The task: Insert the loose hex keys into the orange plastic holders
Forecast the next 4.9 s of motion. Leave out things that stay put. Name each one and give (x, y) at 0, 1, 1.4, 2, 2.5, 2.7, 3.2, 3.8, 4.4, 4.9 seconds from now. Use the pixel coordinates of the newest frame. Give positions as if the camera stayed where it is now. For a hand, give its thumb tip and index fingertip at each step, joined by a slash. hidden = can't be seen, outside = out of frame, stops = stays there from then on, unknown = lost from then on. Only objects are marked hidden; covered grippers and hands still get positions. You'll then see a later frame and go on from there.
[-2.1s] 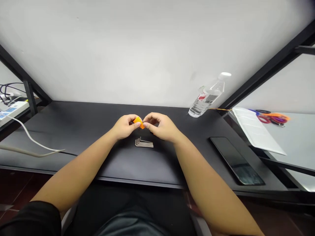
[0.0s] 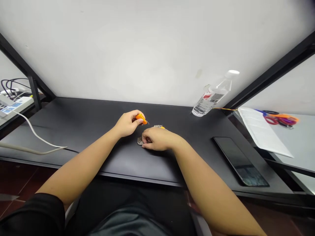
orange plastic hex key holder: (141, 118) (139, 114) (141, 117) (143, 123) (142, 126) (142, 122) (141, 119) stops
small silver hex key: (145, 140) (149, 115) (149, 117) (150, 123) (148, 125) (148, 122) (147, 121) (145, 120) hidden hidden
silver hex key: (147, 140) (147, 140) (147, 140) (147, 140) (147, 140) (147, 140) (147, 140) (147, 140) (146, 142) (149, 116)
left hand: (143, 120)/(144, 119) (142, 115)/(142, 114) (142, 118)/(144, 118) (146, 125)/(145, 125) (147, 126)/(146, 128) (146, 124)/(145, 124) (143, 121)/(144, 119) (140, 120)/(141, 119) (142, 123)/(143, 122) (145, 120)/(144, 119)
right hand: (144, 145)/(148, 145) (152, 114)/(155, 116) (150, 115)/(154, 117) (151, 124)/(151, 120) (153, 123)/(151, 121) (151, 122)/(152, 123) (148, 122)/(149, 125) (145, 144)/(149, 141) (149, 147)/(152, 145) (152, 114)/(151, 113)

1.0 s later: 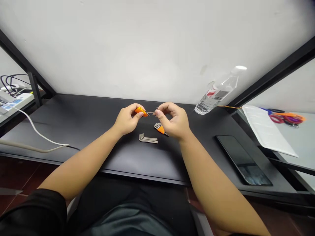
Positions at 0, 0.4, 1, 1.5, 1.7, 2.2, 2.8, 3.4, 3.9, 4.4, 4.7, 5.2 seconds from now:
orange plastic hex key holder: (141, 111) (143, 114) (145, 120) (145, 123) (144, 119) (143, 116) (141, 115) (143, 117) (144, 115) (142, 113) (141, 113) (143, 116)
small silver hex key: (152, 112) (152, 114) (153, 121) (151, 123) (151, 120) (149, 118) (147, 118) hidden hidden hidden hidden hidden
silver hex key: (149, 138) (149, 138) (149, 138) (149, 138) (149, 138) (149, 138) (149, 138) (149, 140) (152, 113) (149, 113) (147, 115) hidden
left hand: (144, 112)/(144, 111) (144, 116)/(146, 115) (148, 122)/(147, 123) (149, 123)/(148, 125) (149, 121)/(147, 122) (145, 118)/(146, 117) (142, 118)/(143, 117) (144, 120)/(145, 119) (147, 118)/(146, 117) (146, 115)/(144, 114) (144, 115)/(144, 114) (145, 118)/(145, 117)
right hand: (155, 111)/(158, 113) (153, 112)/(157, 115) (154, 121)/(154, 118) (156, 120)/(154, 119) (153, 119)/(154, 121) (151, 120)/(151, 122) (147, 142)/(151, 139) (151, 144)/(154, 143) (154, 112)/(154, 110) (153, 113)/(152, 113) (149, 143)/(153, 138) (153, 148)/(153, 146)

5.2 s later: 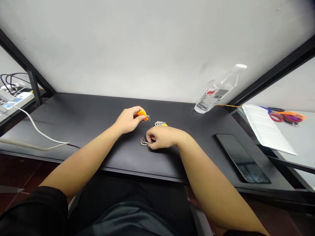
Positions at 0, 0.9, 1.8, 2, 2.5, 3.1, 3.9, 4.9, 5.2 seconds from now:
medium silver hex key: (147, 142) (151, 113) (148, 115) (147, 113) hidden hidden hidden hidden hidden
long silver hex key: (146, 144) (146, 144) (146, 144) (146, 144) (146, 138) (153, 109) (148, 115) (144, 110) hidden
large silver hex key: (145, 146) (145, 146) (145, 146) (145, 146) (145, 146) (145, 146) (145, 146) (143, 132) (154, 109)
right hand: (152, 147)/(153, 144) (152, 113)/(149, 111) (148, 121)/(152, 124) (149, 146)/(152, 141) (150, 143)/(153, 142) (159, 108)/(155, 106) (146, 117)/(142, 110) (146, 132)/(144, 134) (159, 107)/(157, 103)

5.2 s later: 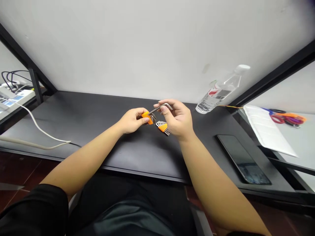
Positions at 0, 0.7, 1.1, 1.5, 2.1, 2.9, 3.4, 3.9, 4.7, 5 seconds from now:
orange plastic hex key holder: (147, 117) (147, 117) (146, 115) (144, 131) (141, 137) (140, 137) (135, 136) (130, 137) stops
orange plastic hex key holder: (163, 127) (163, 127) (163, 127) (163, 127) (163, 127) (158, 128) (149, 130) (147, 131) (150, 121) (150, 122)
large silver hex key: (158, 108) (154, 110) (150, 108) hidden hidden hidden hidden hidden hidden hidden
left hand: (152, 119)/(150, 119) (151, 119)/(150, 119) (151, 115)/(149, 116) (147, 123)/(145, 125) (144, 132)/(141, 131) (147, 132)/(145, 130) (136, 138)/(138, 129) (153, 137)/(150, 126) (153, 120)/(152, 121) (153, 121)/(152, 123)
right hand: (162, 107)/(159, 103) (155, 109)/(151, 107) (151, 113)/(154, 120) (145, 125)/(153, 131) (144, 134)/(152, 138) (157, 123)/(165, 125) (151, 133)/(148, 126) (151, 130)/(152, 127) (152, 114)/(156, 122) (155, 111)/(157, 120)

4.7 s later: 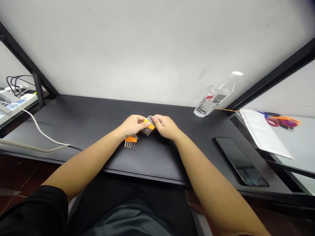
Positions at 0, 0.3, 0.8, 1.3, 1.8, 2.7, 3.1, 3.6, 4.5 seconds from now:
orange plastic hex key holder: (150, 125) (150, 126) (146, 125) (143, 124) (144, 123) (146, 121) (146, 124) (145, 125) (143, 125)
bunch of large silver hex keys: (150, 121) (151, 120) (156, 122) (153, 128) (157, 125) (156, 128) stops
bunch of small silver hex keys: hidden hidden hidden hidden hidden (148, 123) (154, 116) (169, 129) (160, 129)
left hand: (153, 123)/(152, 124) (153, 124)/(152, 126) (148, 124)/(147, 125) (147, 123)/(145, 124) (146, 122)/(144, 123) (148, 121)/(148, 122) (148, 122)/(147, 123) (146, 123)/(147, 124) (147, 124)/(148, 126)
right hand: (152, 117)/(155, 125) (154, 115)/(157, 123) (161, 114)/(165, 123) (156, 120)/(162, 126) (156, 127)/(158, 118) (152, 119)/(154, 125) (160, 113)/(161, 118) (171, 126)/(175, 130) (160, 128)/(163, 130)

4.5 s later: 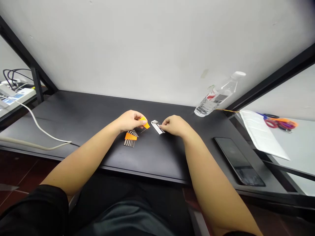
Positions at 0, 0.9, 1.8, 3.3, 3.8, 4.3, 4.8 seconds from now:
tiny silver hex key: (144, 130) (147, 127) (156, 121) (162, 126) (164, 127) (162, 121) (161, 126)
right hand: (160, 126)/(163, 129) (153, 126)/(153, 126) (157, 121)/(158, 124) (162, 125)/(167, 128) (168, 128)/(167, 130) (168, 121)/(164, 121) (165, 127)/(163, 123)

